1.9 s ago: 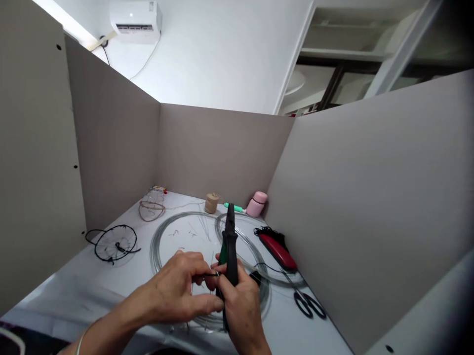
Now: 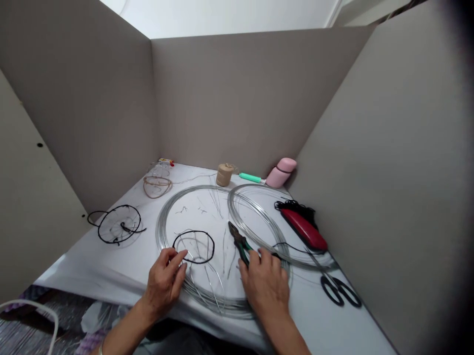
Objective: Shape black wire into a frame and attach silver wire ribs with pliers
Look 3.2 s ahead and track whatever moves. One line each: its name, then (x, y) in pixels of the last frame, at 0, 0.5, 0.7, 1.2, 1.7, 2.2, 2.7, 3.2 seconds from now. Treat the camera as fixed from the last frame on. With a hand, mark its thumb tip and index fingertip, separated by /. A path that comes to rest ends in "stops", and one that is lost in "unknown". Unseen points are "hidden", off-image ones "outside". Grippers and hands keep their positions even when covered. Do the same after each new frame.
black wire ring frame with silver ribs: (196, 255) (195, 251) (196, 250) (194, 250) (195, 247) (190, 247) (190, 245) (189, 243)
left hand: (181, 264)/(188, 251) (180, 262)/(189, 254) (178, 259)/(187, 252) (199, 279)/(205, 273) (214, 274)/(218, 277) (213, 276)/(216, 284) (216, 273)/(223, 275) (228, 259)/(233, 267)
right hand: (242, 261)/(245, 260) (218, 271)/(215, 279) (222, 264)/(219, 268) (232, 258)/(231, 266) (231, 268)/(233, 275) (228, 270)/(228, 277) (223, 265)/(224, 278) (232, 270)/(226, 273)

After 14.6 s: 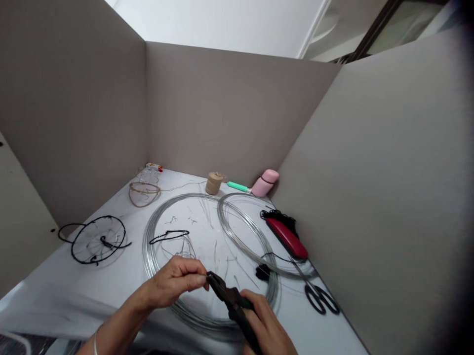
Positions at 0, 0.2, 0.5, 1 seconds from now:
green-handled pliers: (236, 307) (238, 309) (240, 309) (251, 315)
left hand: (207, 280)/(206, 292) (210, 281)/(209, 294) (212, 282)/(212, 296) (221, 296)/(222, 315)
right hand: (257, 339)/(233, 313) (257, 335)/(236, 315) (256, 328)/(241, 314) (259, 318)/(251, 293)

